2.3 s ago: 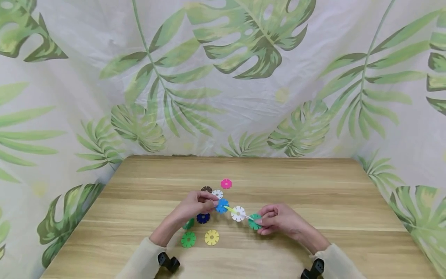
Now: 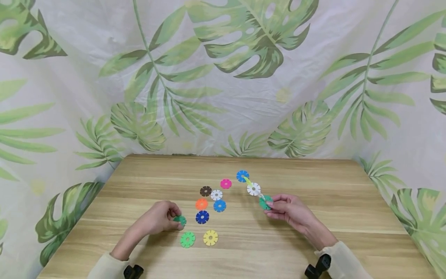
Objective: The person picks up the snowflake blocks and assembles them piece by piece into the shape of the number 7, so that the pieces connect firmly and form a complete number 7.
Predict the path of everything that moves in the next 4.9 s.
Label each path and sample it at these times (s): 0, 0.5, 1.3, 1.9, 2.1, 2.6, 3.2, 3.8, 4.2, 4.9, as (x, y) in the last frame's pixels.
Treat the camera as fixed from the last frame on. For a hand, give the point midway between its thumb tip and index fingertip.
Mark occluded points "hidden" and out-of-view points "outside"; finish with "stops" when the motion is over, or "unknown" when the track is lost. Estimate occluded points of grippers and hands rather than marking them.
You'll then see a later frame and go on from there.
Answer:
chain of blue, yellow, white and teal snowflake blocks: (254, 189) (253, 189) (250, 189) stops
dark green snowflake block: (179, 222) (182, 219) (212, 206) (228, 203) (232, 203) (238, 204) (243, 203) (244, 205) stops
left hand: (175, 222) (177, 218) (202, 205) (217, 203) (220, 203) (227, 205) (230, 205) (231, 207) (233, 209) (234, 209)
right hand: (260, 203) (259, 203) (257, 201) (253, 202) (252, 201) (248, 200) (245, 202) (246, 204) stops

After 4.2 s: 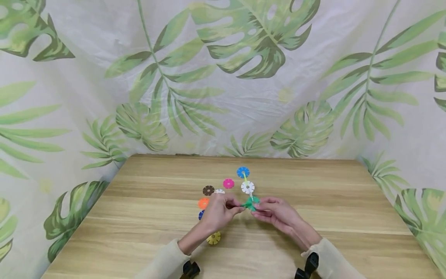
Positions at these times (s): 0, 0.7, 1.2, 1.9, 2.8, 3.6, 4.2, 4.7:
light green snowflake block: (191, 239) (191, 239) (191, 239) (191, 239) (191, 238) (190, 236) (206, 225) (221, 215)
left hand: (235, 208) (236, 208) (235, 212) (200, 232) (187, 240) (185, 237) (198, 221) (211, 211)

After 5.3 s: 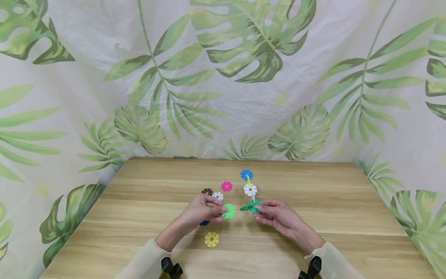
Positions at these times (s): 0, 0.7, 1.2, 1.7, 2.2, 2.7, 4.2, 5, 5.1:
chain of blue, yellow, white and teal snowflake blocks: (250, 190) (247, 190) (247, 190) (248, 191) (247, 192) (248, 193) (257, 189) (260, 190) (260, 189)
dark green snowflake block: (246, 208) (244, 209) (245, 208) (245, 208) (245, 210) (246, 211) (253, 205) stops
light green snowflake block: (229, 211) (233, 210) (233, 210) (236, 210) (235, 213) (236, 214) (243, 207) (247, 208) (247, 207)
left hand: (217, 208) (222, 208) (223, 208) (225, 208) (225, 209) (225, 210) (207, 231) (207, 237) (207, 237)
right hand: (250, 206) (247, 207) (247, 207) (247, 207) (246, 209) (247, 209) (255, 204) (258, 204) (259, 204)

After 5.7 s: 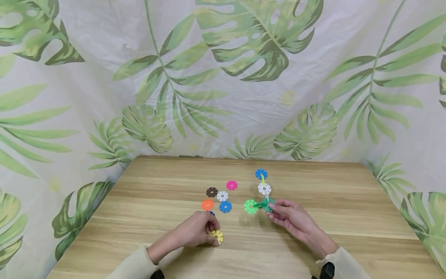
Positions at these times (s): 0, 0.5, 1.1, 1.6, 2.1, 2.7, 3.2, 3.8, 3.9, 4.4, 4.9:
dark green snowflake block: (260, 205) (260, 206) (261, 205) (262, 204) (261, 205) (259, 205) (258, 204) (257, 205) (257, 205) (264, 195) (264, 197)
light green snowflake block: (251, 207) (251, 207) (251, 206) (252, 206) (251, 206) (250, 207) (249, 206) (248, 207) (248, 207) (256, 199) (255, 202)
yellow snowflake block: (217, 237) (220, 238) (234, 217) (237, 209) (240, 208) (240, 207) (240, 205) (240, 206) (241, 206) (249, 201) (248, 202)
left hand: (211, 236) (213, 235) (223, 216) (227, 208) (230, 207) (229, 209) (229, 208) (230, 209) (230, 209) (239, 204) (238, 205)
right hand: (262, 204) (262, 204) (263, 203) (264, 203) (263, 203) (261, 204) (260, 203) (259, 205) (259, 204) (262, 192) (253, 201)

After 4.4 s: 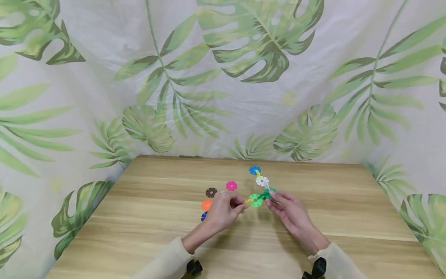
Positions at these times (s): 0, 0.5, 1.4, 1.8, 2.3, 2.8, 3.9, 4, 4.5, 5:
chain of blue, yellow, white and teal snowflake blocks: (262, 181) (264, 185) (276, 181) (283, 178) (287, 180) (287, 181) (284, 183) (284, 183) (282, 182) (279, 182)
dark green snowflake block: (263, 196) (264, 198) (274, 197) (280, 194) (283, 196) (283, 196) (281, 197) (281, 197) (280, 198) (277, 197)
light green snowflake block: (256, 200) (255, 202) (266, 200) (271, 197) (274, 197) (274, 198) (272, 199) (272, 199) (271, 200) (268, 200)
yellow snowflake block: (249, 201) (247, 203) (257, 202) (262, 198) (266, 199) (266, 199) (263, 200) (263, 201) (262, 201) (259, 201)
dark blue snowflake block: (205, 216) (205, 216) (207, 217) (208, 217) (208, 217) (207, 218) (220, 223) (224, 220) (239, 214) (243, 207)
left hand: (238, 205) (237, 206) (218, 210) (206, 216) (204, 217) (202, 218) (211, 218) (214, 216) (228, 211) (231, 204)
right hand: (262, 192) (252, 202) (263, 201) (267, 199) (271, 199) (271, 199) (269, 201) (269, 200) (267, 201) (265, 201)

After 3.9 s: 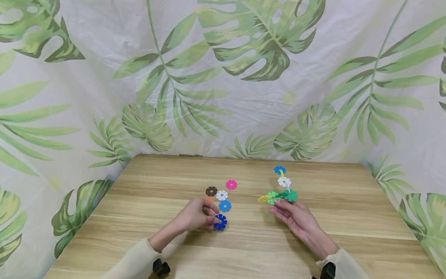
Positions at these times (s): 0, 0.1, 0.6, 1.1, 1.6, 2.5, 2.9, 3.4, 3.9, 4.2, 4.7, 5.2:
chain of blue, yellow, white and teal snowflake blocks: (284, 182) (284, 181) (283, 181) (280, 181) (275, 181) (276, 182) (273, 184) (271, 185) (271, 184) (273, 180) (278, 184) (281, 182)
dark green snowflake block: (282, 195) (281, 195) (280, 196) (277, 196) (273, 197) (273, 200) (271, 201) (269, 203) (268, 202) (272, 197) (278, 199) (280, 199)
light green snowflake block: (272, 198) (272, 198) (271, 199) (268, 198) (264, 199) (263, 200) (262, 203) (260, 206) (260, 204) (263, 200) (268, 202) (272, 202)
yellow snowflake block: (263, 199) (263, 199) (262, 200) (259, 200) (255, 201) (254, 202) (253, 204) (252, 208) (251, 205) (255, 203) (260, 204) (263, 204)
dark blue snowflake block: (220, 222) (224, 219) (239, 213) (243, 205) (243, 204) (244, 205) (244, 208) (243, 210) (243, 209) (248, 207) (252, 207) (255, 207)
left hand: (210, 217) (213, 215) (228, 209) (231, 203) (231, 202) (234, 203) (233, 205) (232, 207) (233, 207) (237, 205) (239, 206) (229, 201)
right hand: (269, 199) (269, 199) (267, 200) (265, 199) (260, 200) (258, 201) (256, 204) (254, 206) (254, 205) (258, 201) (247, 208) (249, 207)

